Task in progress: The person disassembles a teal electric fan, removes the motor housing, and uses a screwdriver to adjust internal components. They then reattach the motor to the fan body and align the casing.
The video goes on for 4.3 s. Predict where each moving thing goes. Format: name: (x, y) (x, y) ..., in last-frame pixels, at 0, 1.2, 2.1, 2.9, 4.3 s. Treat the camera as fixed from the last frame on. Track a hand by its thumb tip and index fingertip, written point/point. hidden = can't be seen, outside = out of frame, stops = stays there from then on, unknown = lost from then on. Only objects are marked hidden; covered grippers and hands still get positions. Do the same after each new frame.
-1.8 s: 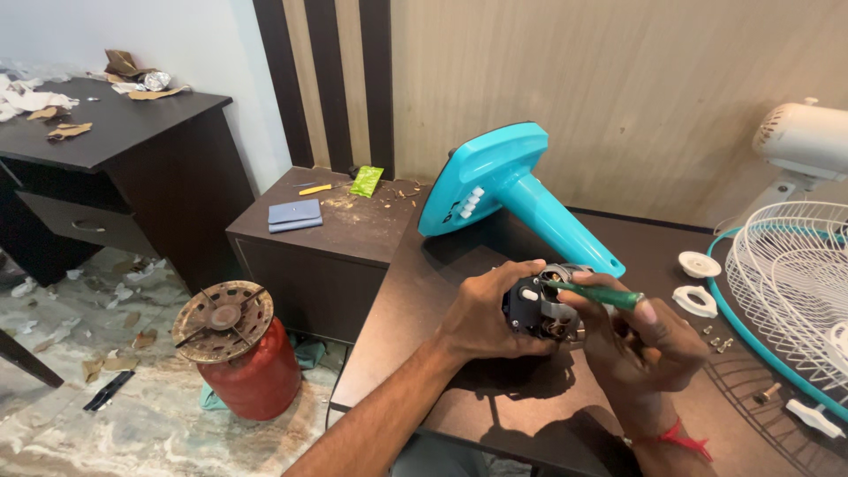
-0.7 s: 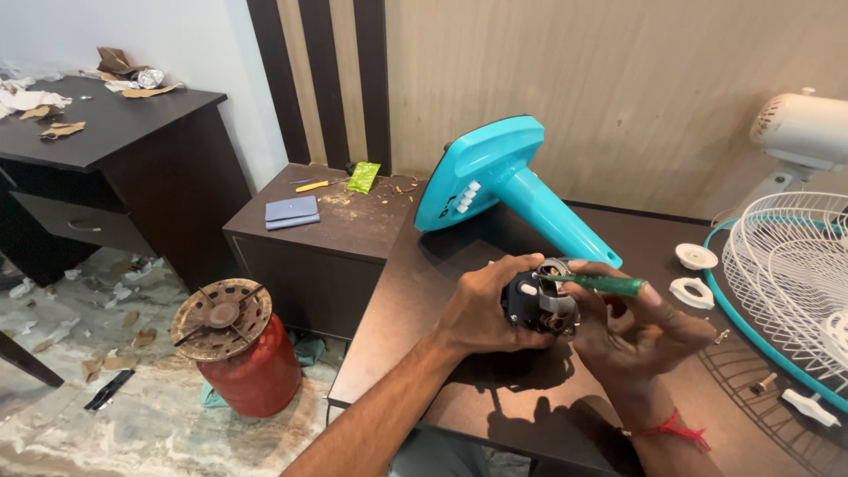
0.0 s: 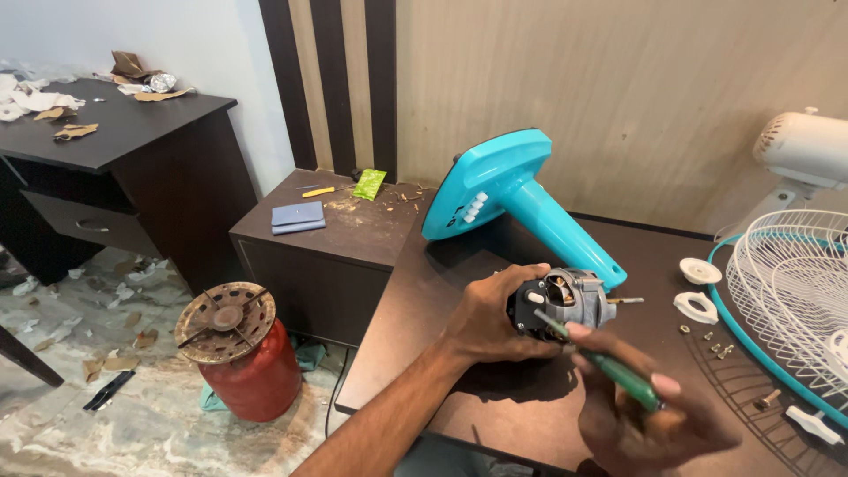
green-handled screwdriver: (598, 358) (585, 352) (586, 350) (576, 351) (583, 347)
right hand: (582, 353)/(661, 361) (577, 356)/(626, 357) (577, 352)/(636, 355) (560, 359)/(621, 338) (577, 352)/(646, 363)

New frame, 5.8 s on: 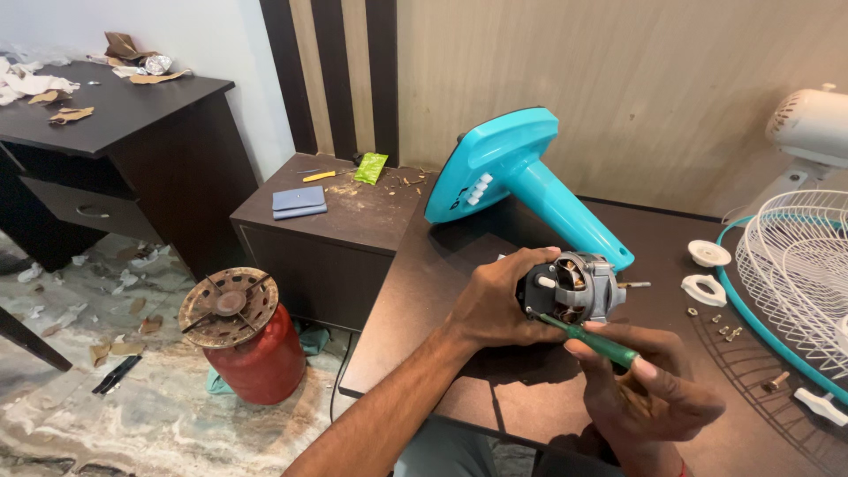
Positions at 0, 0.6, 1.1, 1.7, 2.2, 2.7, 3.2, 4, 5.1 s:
green-handled screwdriver: (587, 338) (596, 338) (596, 342) (604, 341) hidden (599, 336) (568, 336) (708, 330) (786, 367)
fan motor with white bracket: (568, 288) (569, 286) (567, 286) (567, 286) (570, 291) (569, 290) (570, 291) (572, 303) (578, 310)
left hand: (575, 333)/(557, 253) (571, 328)/(555, 251) (570, 332)/(553, 249) (567, 328)/(552, 249) (569, 333)/(556, 258) (568, 333)/(556, 255) (571, 327)/(559, 258) (568, 340)/(564, 264) (563, 344)/(572, 277)
right hand: (577, 347)/(650, 355) (581, 343)/(655, 348) (577, 348)/(650, 347) (584, 338)/(642, 334) (573, 338)/(620, 329) (619, 365)/(588, 319) (604, 376)/(587, 333) (687, 340)/(689, 312) (627, 354)/(674, 288)

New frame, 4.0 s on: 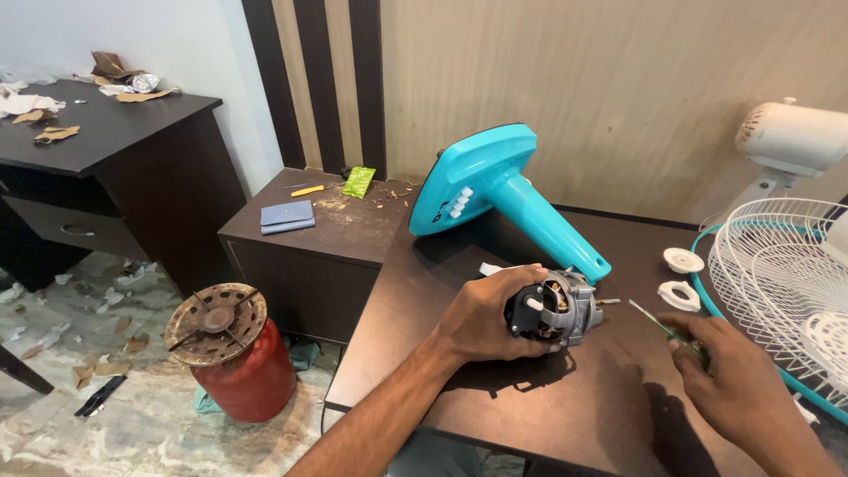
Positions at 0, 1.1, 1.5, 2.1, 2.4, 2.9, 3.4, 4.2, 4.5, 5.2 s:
green-handled screwdriver: (673, 334) (737, 366) (737, 366) (737, 366) (737, 366) hidden hidden hidden hidden hidden
fan motor with white bracket: (554, 310) (562, 317) (551, 319) (561, 326) (584, 331) (585, 318) (595, 313) stops
teal fan base with neck: (489, 188) (489, 188) (489, 188) (489, 188) (489, 188) (490, 187) (435, 199) (391, 228) (392, 234) (380, 233)
left hand: (552, 347)/(545, 272) (547, 351)/(553, 285) (536, 349)/(553, 276) (506, 345)/(535, 249) (564, 259)/(574, 213) (566, 267)/(578, 226) (522, 259)/(519, 219) (502, 263)/(486, 215) (482, 260)/(494, 212) (452, 249)/(480, 203)
right hand: (666, 343)/(667, 317) (608, 359)/(652, 294) (533, 369)/(549, 269) (568, 368)/(562, 288) (591, 359)/(583, 290) (592, 350)/(585, 286) (608, 335)/(615, 289) (604, 330)/(622, 284) (609, 324)/(627, 284) (627, 344)/(621, 279)

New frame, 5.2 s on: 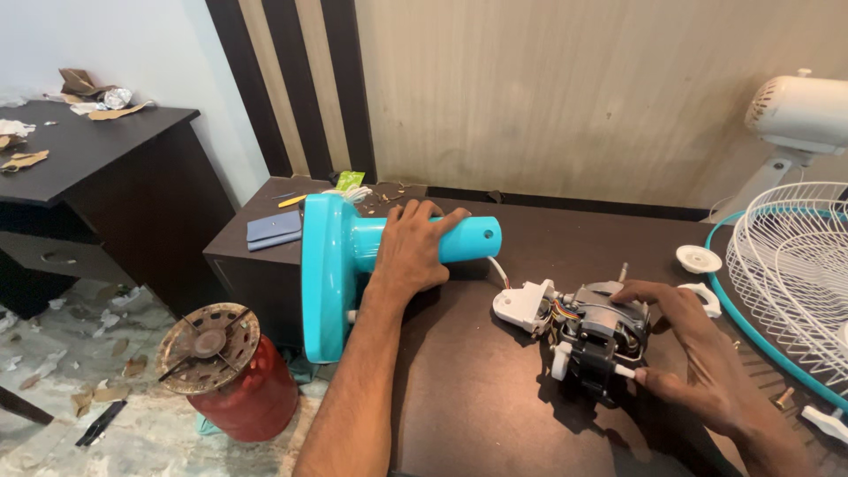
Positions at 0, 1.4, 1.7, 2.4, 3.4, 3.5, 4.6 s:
fan motor with white bracket: (599, 338) (617, 319) (608, 335) (608, 335) (608, 335) (611, 332) (628, 327)
teal fan base with neck: (358, 252) (374, 193) (386, 189) (414, 194) (407, 203) (407, 203) (375, 227)
left hand: (436, 267)/(464, 214) (485, 231)/(522, 208) (505, 232)/(537, 217) (488, 228)/(519, 206) (471, 262)/(499, 221) (469, 271)/(496, 226) (454, 267)/(464, 235)
right hand: (640, 377)/(629, 296) (609, 330)/(637, 266) (553, 285)/(566, 211) (548, 278)/(546, 227) (584, 294)/(590, 246) (564, 319)/(587, 251) (568, 321)/(585, 264)

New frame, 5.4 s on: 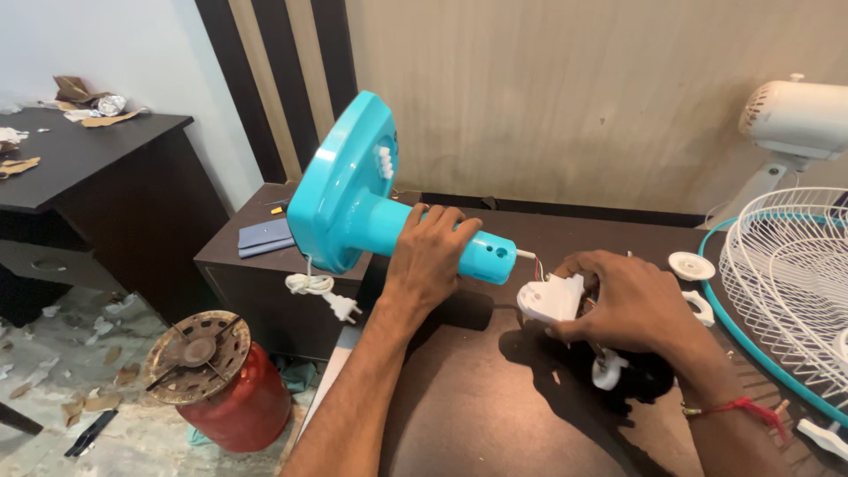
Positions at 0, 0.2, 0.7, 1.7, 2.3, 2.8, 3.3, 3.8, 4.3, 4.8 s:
fan motor with white bracket: (624, 347) (625, 351) (632, 355) (628, 347) (629, 348) (634, 347) (635, 349) (641, 350) (640, 342) (640, 339)
teal fan base with neck: (368, 212) (381, 212) (387, 215) (390, 211) (394, 213) (387, 218) (397, 218) (393, 214) (386, 216) (387, 217)
left hand: (454, 260)/(476, 224) (464, 265)/(485, 232) (472, 268)/(491, 235) (469, 262)/(495, 234) (475, 263)/(498, 235) (472, 266)/(493, 232) (478, 273)/(500, 238) (473, 265)/(501, 225) (469, 261)/(495, 224) (470, 268)/(493, 229)
right hand: (550, 332)/(562, 279) (553, 342)/(552, 258) (561, 354)/(545, 270) (561, 328)/(560, 241) (554, 328)/(553, 256) (561, 339)/(541, 272) (559, 343)/(548, 281) (556, 333)/(575, 273) (544, 328)/(555, 264) (551, 323)/(552, 261)

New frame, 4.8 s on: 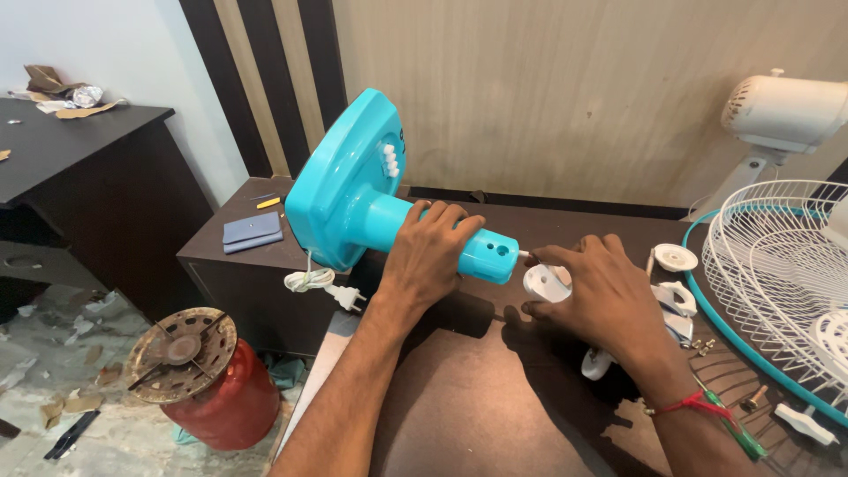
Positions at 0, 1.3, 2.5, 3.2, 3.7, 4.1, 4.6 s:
teal fan base with neck: (368, 212) (372, 215) (377, 214) (384, 215) (382, 220) stops
left hand: (454, 263)/(477, 224) (454, 260)/(479, 227) (464, 258)/(487, 227) (469, 260)/(490, 232) (469, 254)/(487, 235) (469, 256)/(489, 235) (473, 260)/(486, 249)
right hand: (535, 318)/(537, 255) (524, 296)/(535, 260) (535, 295)/(534, 256) (527, 296)/(537, 259) (526, 297)/(540, 255) (538, 292)/(547, 253) (553, 295)/(548, 226)

